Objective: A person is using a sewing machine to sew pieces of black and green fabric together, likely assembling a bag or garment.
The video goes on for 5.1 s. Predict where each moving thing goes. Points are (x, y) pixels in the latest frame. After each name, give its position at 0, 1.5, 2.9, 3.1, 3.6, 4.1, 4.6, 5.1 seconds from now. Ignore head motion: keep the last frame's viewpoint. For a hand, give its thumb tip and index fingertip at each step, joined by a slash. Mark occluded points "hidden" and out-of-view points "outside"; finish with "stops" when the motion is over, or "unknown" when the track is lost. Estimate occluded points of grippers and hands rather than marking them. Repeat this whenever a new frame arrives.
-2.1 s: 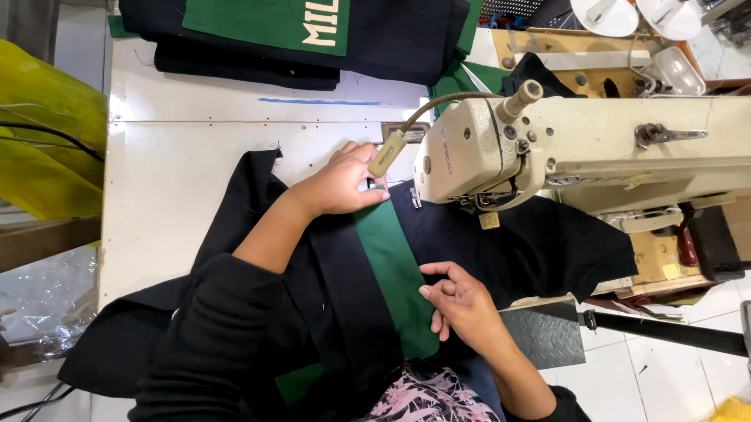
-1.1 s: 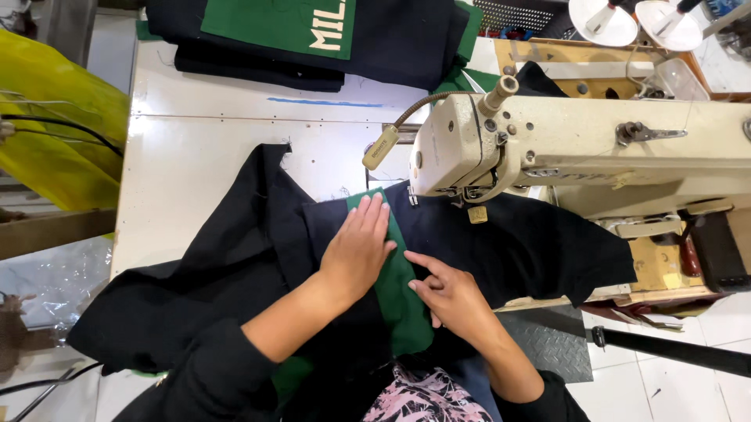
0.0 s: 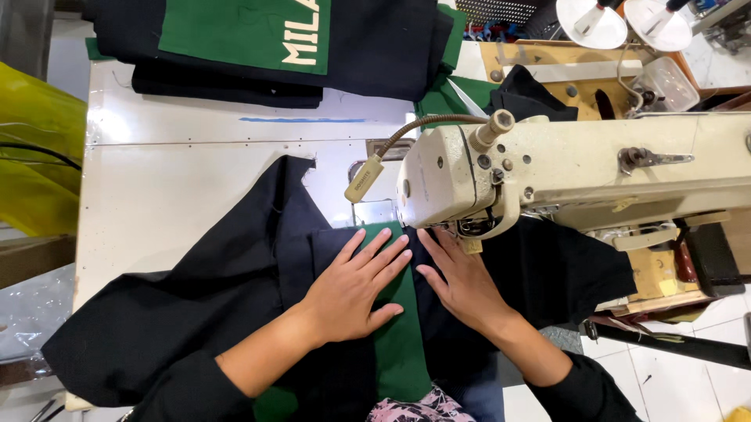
left hand: (404, 311)/(411, 252) (396, 309)/(409, 251) (386, 323)/(392, 271) (388, 327)/(396, 278) (381, 287)/(384, 264) (382, 295)/(412, 279) (390, 313)/(415, 278) (401, 341)/(423, 303)
right hand: (421, 267)/(419, 232) (423, 254)/(427, 233) (411, 362)/(422, 343) (414, 349)/(423, 346) (413, 357)/(411, 338) (418, 361)/(412, 354) (427, 345)/(427, 352) (441, 354)/(432, 365)

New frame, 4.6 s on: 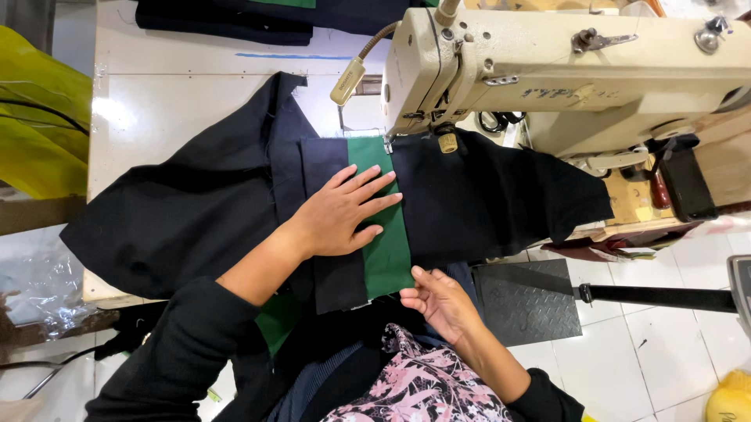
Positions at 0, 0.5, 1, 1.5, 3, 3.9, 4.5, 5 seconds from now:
black garment with green strip: (352, 213) (352, 213) (351, 214) (354, 211) (352, 218) (343, 202) (338, 182) (338, 162)
left hand: (379, 230)/(401, 197) (388, 252)/(409, 217) (393, 272)/(405, 240) (401, 277)/(410, 271) (392, 212)/(400, 178) (387, 188)/(394, 157) (380, 174)/(391, 163) (377, 157)/(372, 144)
right hand: (417, 272)/(417, 278) (428, 273)/(421, 284) (411, 283)/(405, 301) (422, 313)/(416, 322) (412, 276)/(412, 274) (407, 253)/(404, 250) (403, 230)/(398, 224) (405, 212)/(398, 203)

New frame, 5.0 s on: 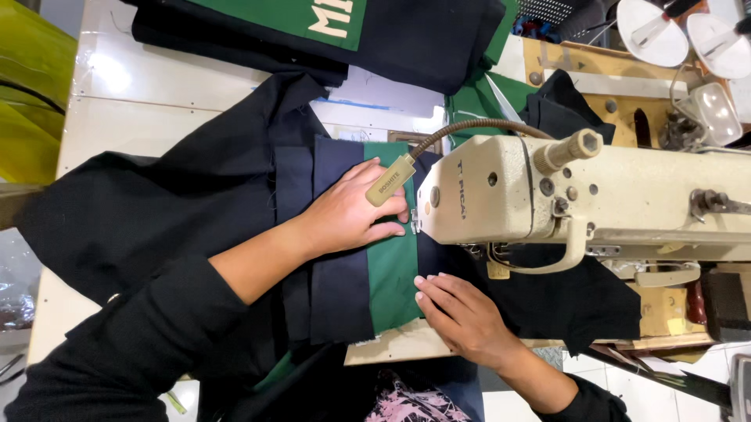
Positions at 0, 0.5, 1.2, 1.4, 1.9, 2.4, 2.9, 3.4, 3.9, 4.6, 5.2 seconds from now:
black garment with green strip: (358, 234) (356, 233) (371, 233) (370, 223) (353, 210) (351, 196) (347, 175) (341, 159) (333, 151) (305, 136) (307, 143)
metal thread snips: hidden hidden hidden hidden hidden hidden hidden hidden hidden (582, 254) (571, 225)
left hand: (403, 233)/(400, 218) (317, 224)/(306, 175) (252, 163)/(287, 135) (266, 124)/(288, 111) (400, 315)/(420, 272) (380, 317)/(410, 287) (385, 278)/(409, 259) (386, 263)/(407, 246) (382, 244)/(403, 228) (409, 169)/(392, 133) (400, 161)/(380, 146)
right hand: (428, 313)/(421, 298) (421, 297)/(415, 282) (425, 296)/(420, 281) (420, 300)/(411, 283) (430, 305)/(421, 292) (432, 298)/(419, 281) (426, 277)/(413, 256) (418, 278)/(408, 256) (424, 264)/(418, 243) (472, 176)/(469, 147) (573, 253)/(569, 237)

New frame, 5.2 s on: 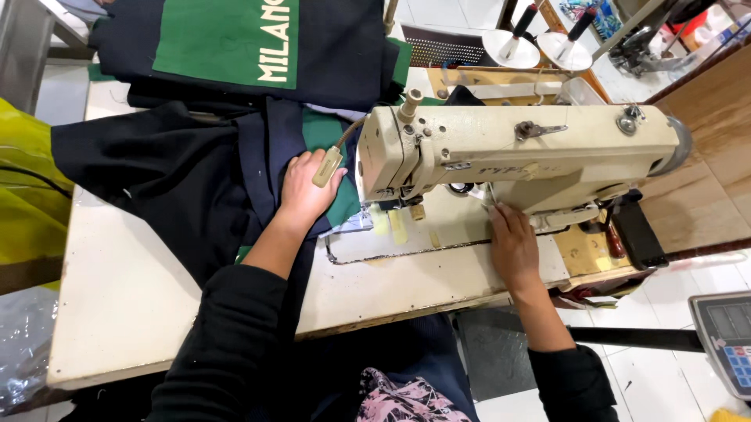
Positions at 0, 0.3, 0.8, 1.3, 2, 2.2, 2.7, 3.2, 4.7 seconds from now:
black garment with green strip: (270, 170) (269, 174) (251, 175) (198, 199) (178, 242) (197, 298) (210, 303) (212, 304) outside
metal thread snips: (489, 199) (495, 204) (448, 239) (328, 222) (436, 251) (466, 259) stops
left hand: (346, 173)/(329, 165) (344, 171)/(331, 162) (326, 160)/(317, 154) (266, 172)/(249, 178) (169, 260)/(130, 232) (193, 311)/(173, 287) (176, 307)/(177, 314) (176, 307)/(173, 317) unknown
right hand: (498, 222)/(492, 210) (500, 220)/(498, 214) (447, 251)/(444, 224) (329, 229)/(334, 212) (434, 252)/(439, 229) (280, 280)/(260, 265) (276, 262)/(265, 265) (298, 252)/(288, 249) unknown

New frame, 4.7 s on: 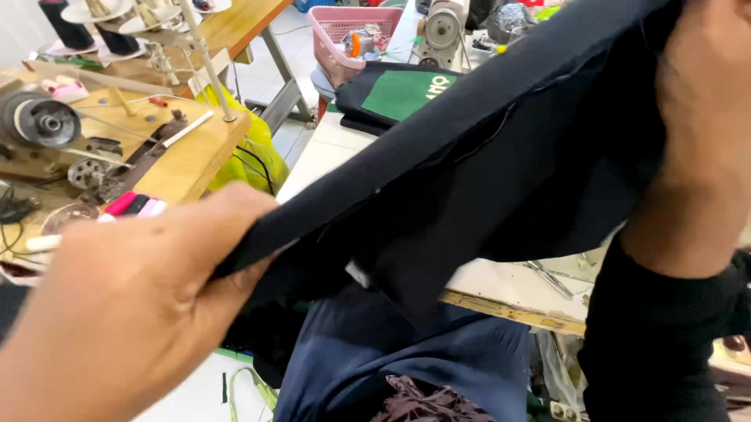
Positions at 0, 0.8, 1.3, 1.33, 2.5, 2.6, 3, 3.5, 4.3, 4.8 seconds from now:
black garment with green strip: (458, 188) (363, 249) (369, 236) (369, 237) (369, 242) (369, 242) (370, 248) (369, 250) stops
metal thread snips: (548, 278) (548, 278) (548, 278) (548, 278) (548, 278) (548, 278) (548, 278) (548, 278) (490, 261) (379, 177)
left hand: (211, 215)/(220, 203) (358, 210)/(367, 200) (361, 218)/(367, 203) (366, 214)/(371, 201) (380, 209)/(387, 187) (382, 210)/(387, 188) (383, 226)/(387, 208) (413, 218)/(411, 211) (367, 114)/(366, 118) (364, 112)/(364, 118)

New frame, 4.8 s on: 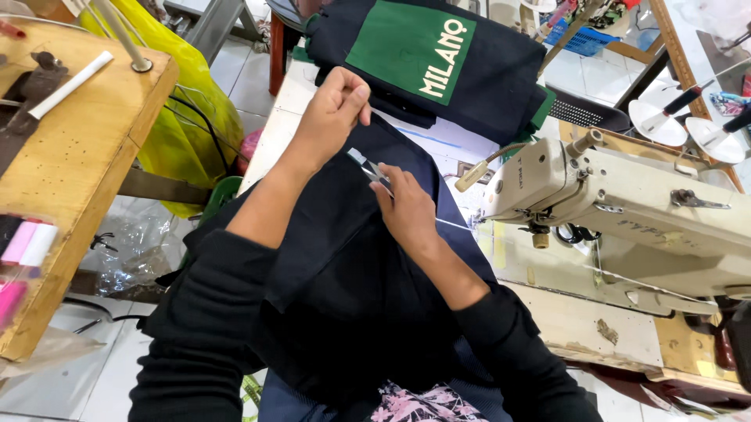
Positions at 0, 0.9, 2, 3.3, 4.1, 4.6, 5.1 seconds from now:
metal thread snips: (378, 177) (435, 234) (284, 262) (528, 294) (584, 292) stops
left hand: (364, 89)/(363, 99) (169, 210)/(170, 229) (178, 258)/(183, 262) (368, 219)/(363, 223) (369, 226)/(374, 192) (377, 219)/(382, 187) (371, 205)/(382, 184)
right hand: (375, 187)/(381, 169) (430, 240)/(433, 228) (280, 271)/(283, 254) (523, 296)/(526, 287) (408, 357)/(421, 343) (559, 375)/(550, 380) (465, 359)/(469, 365)

